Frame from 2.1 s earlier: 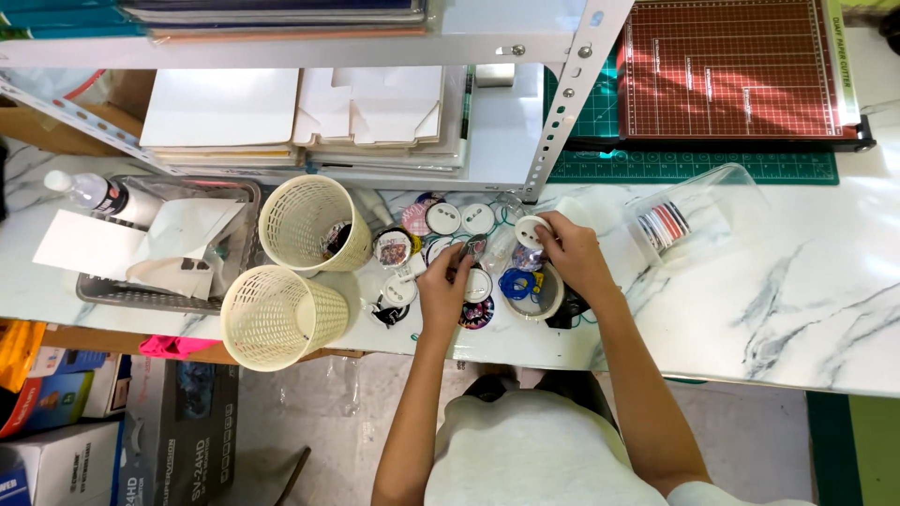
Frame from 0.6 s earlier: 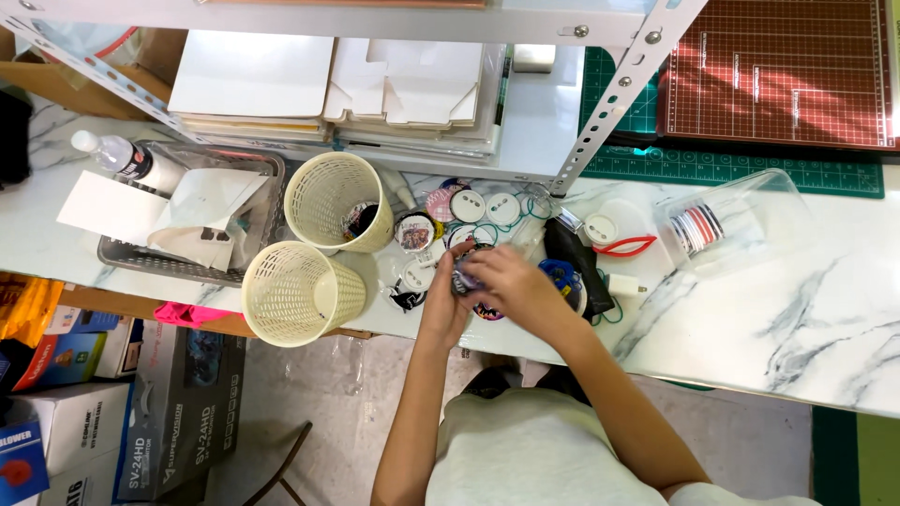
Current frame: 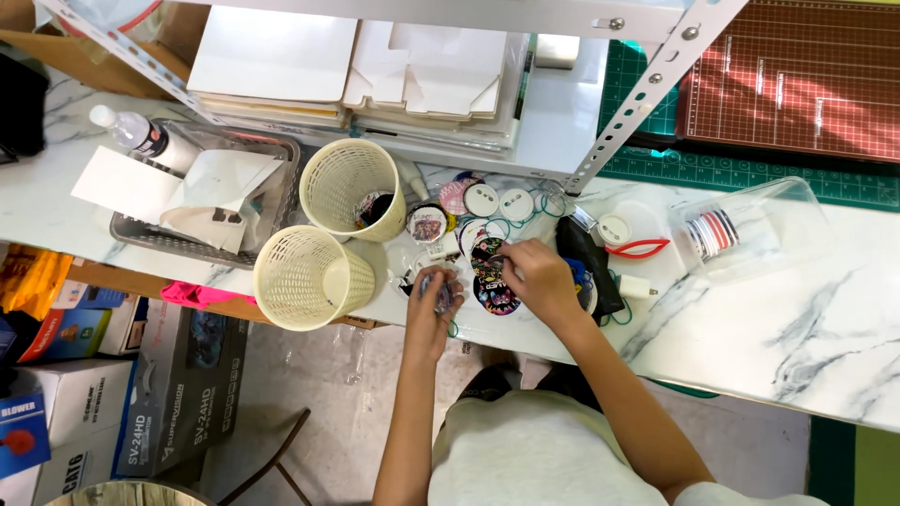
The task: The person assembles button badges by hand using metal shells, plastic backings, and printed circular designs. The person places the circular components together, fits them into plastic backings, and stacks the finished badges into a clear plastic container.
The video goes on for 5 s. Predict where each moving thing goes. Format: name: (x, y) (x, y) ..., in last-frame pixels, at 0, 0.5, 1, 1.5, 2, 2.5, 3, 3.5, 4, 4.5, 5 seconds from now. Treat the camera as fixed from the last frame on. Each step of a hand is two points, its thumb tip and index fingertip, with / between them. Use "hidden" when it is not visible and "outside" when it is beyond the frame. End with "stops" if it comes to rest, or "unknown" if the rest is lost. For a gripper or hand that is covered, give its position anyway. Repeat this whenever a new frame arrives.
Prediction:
stack of button badges: (442, 294) (435, 328) (423, 307) (431, 298) (414, 304) (433, 290) (447, 293) (449, 291) (457, 285) (449, 285) (475, 287)
round metal badge shell: hidden hidden hidden hidden hidden (486, 226) (481, 261) (481, 263) (483, 266) (516, 247) (515, 269)
dark green patterned circular print: hidden hidden hidden hidden hidden (486, 226) (481, 259) (482, 260) (485, 264) hidden hidden
plastic-wrapped picture badge: (426, 224) (426, 224) (426, 224) (424, 230) (410, 258) stops
left hand: (438, 276)/(442, 274) (441, 326)/(437, 304) (428, 295)/(428, 287) (432, 292)/(429, 273) (414, 296)/(412, 278) (438, 282)/(435, 269) (457, 286)/(453, 265) (464, 284)/(456, 264) (482, 281)/(467, 257) (468, 281)/(457, 264) (495, 280)/(493, 266)
right hand: (509, 264)/(505, 251) (441, 285)/(427, 273) (446, 268)/(444, 258) (432, 239)/(436, 203) (457, 225)/(446, 204) (481, 233)/(485, 215) (481, 257)/(468, 239) (471, 272)/(457, 249) (486, 261)/(473, 247) (521, 235)/(503, 230) (515, 249)/(506, 248)

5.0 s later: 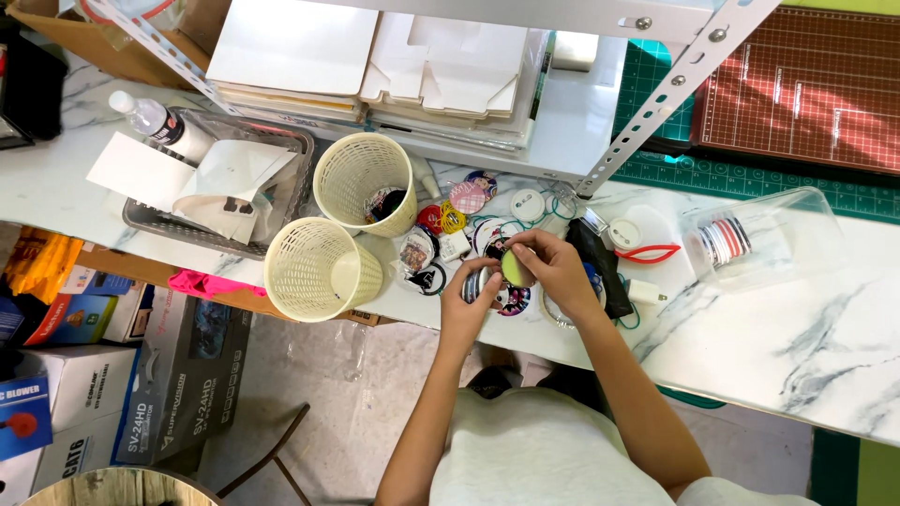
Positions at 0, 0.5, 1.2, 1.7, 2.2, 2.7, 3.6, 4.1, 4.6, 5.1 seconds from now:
stack of button badges: (477, 284) (482, 285) (497, 283) (494, 282) (496, 281) (503, 282) (501, 287) (503, 284) (506, 285) (512, 284)
round metal badge shell: (517, 267) (516, 272) (527, 279) (525, 278) (527, 280) (529, 282) (529, 287) (528, 284) (535, 283) (536, 278)
left hand: (497, 277)/(495, 263) (507, 279)/(503, 264) (523, 280)/(518, 267) (519, 280)/(514, 267) (517, 279)/(515, 264) (525, 281)/(523, 267) (522, 285)/(520, 269) (523, 284)/(521, 268) (532, 282)/(527, 266) (537, 278)/(530, 264)
right hand: (518, 248)/(509, 246) (527, 255)/(530, 246) (537, 270)/(542, 261) (534, 269)/(538, 257) (539, 270)/(545, 257) (540, 267)/(548, 260) (538, 269)/(546, 266) (536, 268)/(546, 258) (542, 263)/(548, 258) (544, 265)/(547, 251)

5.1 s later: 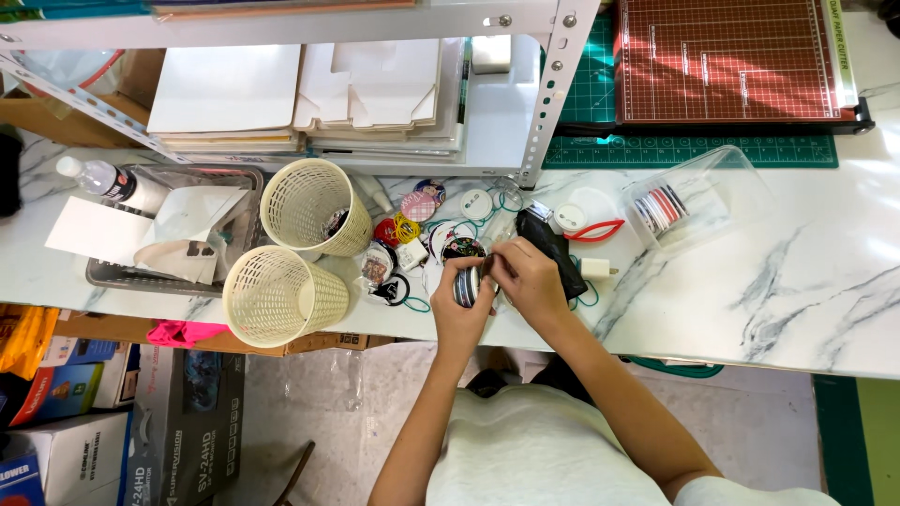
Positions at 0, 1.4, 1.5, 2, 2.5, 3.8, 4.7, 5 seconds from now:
round metal badge shell: (489, 275) (488, 289) (489, 290) (495, 284) (502, 289) (493, 273) (491, 271) (499, 289)
dark green patterned circular print: hidden hidden hidden hidden hidden (509, 257) (511, 237) (526, 259)
left hand: (490, 275)/(482, 263) (475, 283)/(473, 265) (476, 284)/(473, 267) (481, 282)/(478, 268) (489, 283)/(485, 269) (479, 277)/(478, 263) (478, 280)/(469, 263) (488, 294)/(482, 264)
right hand: (495, 262)/(496, 248) (506, 266)/(501, 266) (508, 265)/(500, 263) (510, 263)/(513, 267) (517, 264)/(511, 268) (521, 240)/(522, 243) (510, 249)/(513, 239) (505, 271)/(500, 255)

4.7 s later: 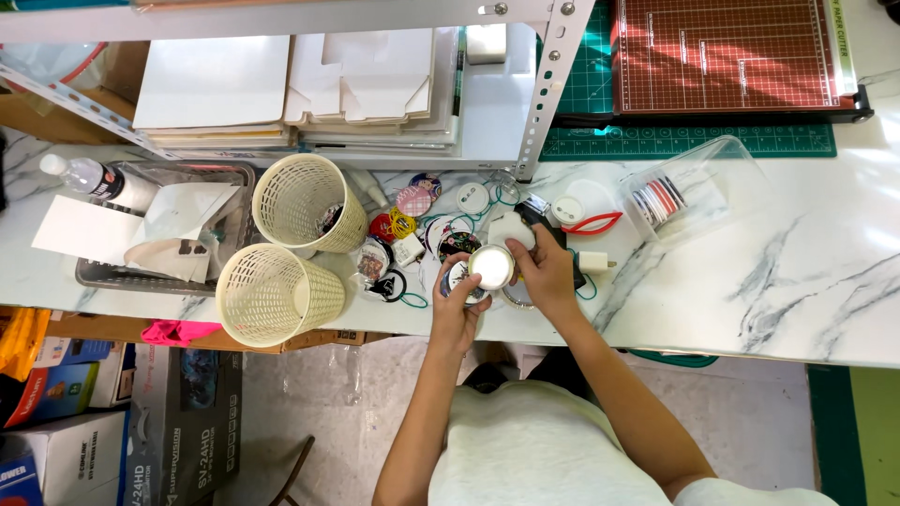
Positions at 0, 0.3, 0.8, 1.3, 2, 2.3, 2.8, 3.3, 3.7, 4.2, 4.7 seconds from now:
stack of button badges: (458, 281) (463, 285) (463, 281) (489, 281) (575, 261) (722, 265) outside outside (762, 247) (670, 179) (656, 182)
round metal badge shell: (491, 267) (499, 285) (507, 288) (527, 277) (622, 257) (800, 267) outside hidden hidden hidden hidden
dark green patterned circular print: (510, 232) (525, 254) (537, 261) (568, 245) (565, 250) stops
orange Koolers cardboard box: hidden hidden hidden hidden outside outside outside (899, 231) outside stops
left hand: (477, 276)/(468, 259) (488, 290)/(481, 261) (488, 284)/(477, 260) (520, 284)/(516, 268) (607, 266)/(601, 248) (764, 278)/(769, 258) outside outside (744, 218)/(758, 215) (662, 208)/(660, 172) (645, 222)/(648, 191)
right hand: (509, 245)/(512, 234) (505, 267)/(500, 251) (516, 275)/(515, 262) (543, 251)/(539, 251) (624, 287)/(633, 231) (807, 278)/(823, 258) outside outside (778, 290)/(814, 230) (677, 189)/(693, 170) (669, 202)/(675, 167)

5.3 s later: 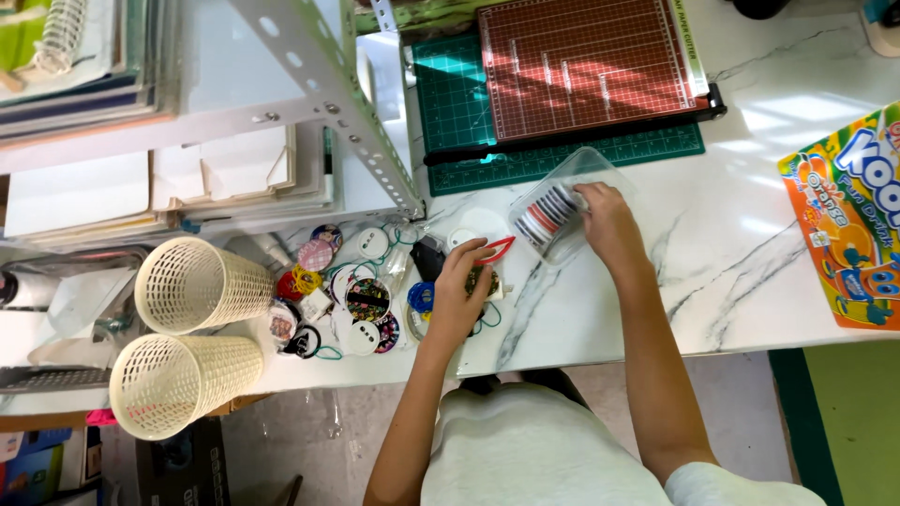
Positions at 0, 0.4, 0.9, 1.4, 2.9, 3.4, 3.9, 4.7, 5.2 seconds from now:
pink patterned badge: (315, 254) (315, 254) (315, 254) (315, 254) (329, 282) (352, 291) (346, 325) (283, 379) (308, 353)
white round pin backing: (371, 243) (371, 243) (366, 243) (350, 293) hidden hidden hidden hidden hidden
dark blue portrait badge: (328, 238) (328, 238) (328, 238) (328, 238) (353, 275) hidden hidden hidden hidden
left hand: (489, 269)/(491, 251) (398, 273)/(400, 261) (370, 253)/(367, 240) (370, 298)/(359, 294) (331, 294)/(337, 280) (354, 312)/(353, 308) (347, 328)/(339, 309) (295, 372)/(278, 360) (283, 341)/(308, 337)
right hand: (582, 215)/(573, 188) (461, 265)/(447, 246) (414, 295)/(400, 286) (348, 272)/(338, 250) (354, 273)/(349, 257) (352, 279)/(352, 273) (339, 311)/(339, 305) (313, 266)/(322, 256) (373, 361)/(332, 333)

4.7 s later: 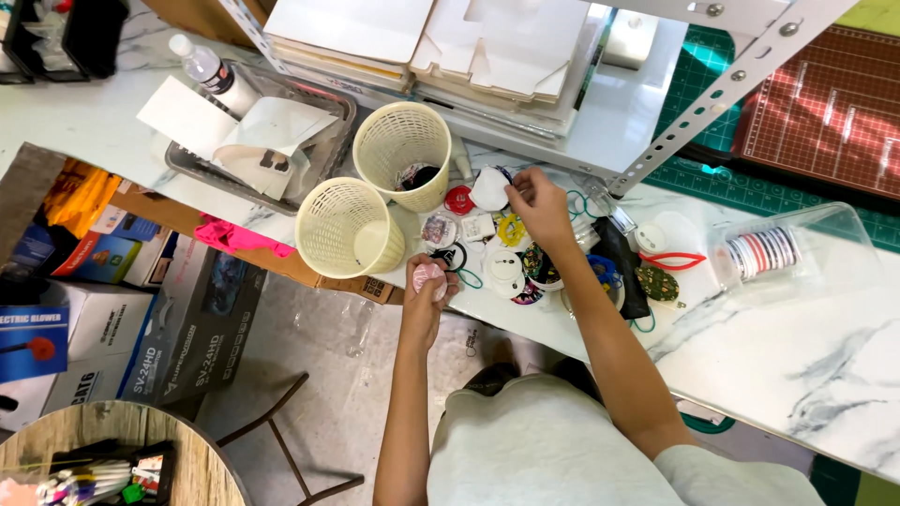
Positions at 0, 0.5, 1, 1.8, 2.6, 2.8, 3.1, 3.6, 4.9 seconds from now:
pink patterned badge: (429, 280) (467, 268) (480, 272) (506, 260) (528, 262) (548, 263) (539, 256) (524, 245) (639, 242)
white plastic-backed badge: (503, 267) (514, 273) (523, 247) (549, 247) (569, 257) (609, 238) (644, 241) (634, 274) (695, 253)
black floral circular print: (543, 264) (543, 264) hidden hidden hidden (571, 263) (567, 261) hidden (566, 245)
left hand: (441, 278)/(431, 260) (450, 245)/(471, 253) (498, 263)/(496, 251) (528, 254)/(528, 246) (549, 263)/(545, 252) (569, 273)/(567, 235) (558, 285)/(573, 249) (527, 252)/(533, 220) (665, 253)/(674, 220)
right hand: (506, 190)/(515, 185) (518, 306)/(496, 260) (527, 256)/(527, 243) (559, 263)/(550, 238) (569, 265)/(569, 244) (607, 243)/(607, 236) (642, 244)/(641, 237) (627, 275)/(626, 258) (691, 252)/(676, 244)

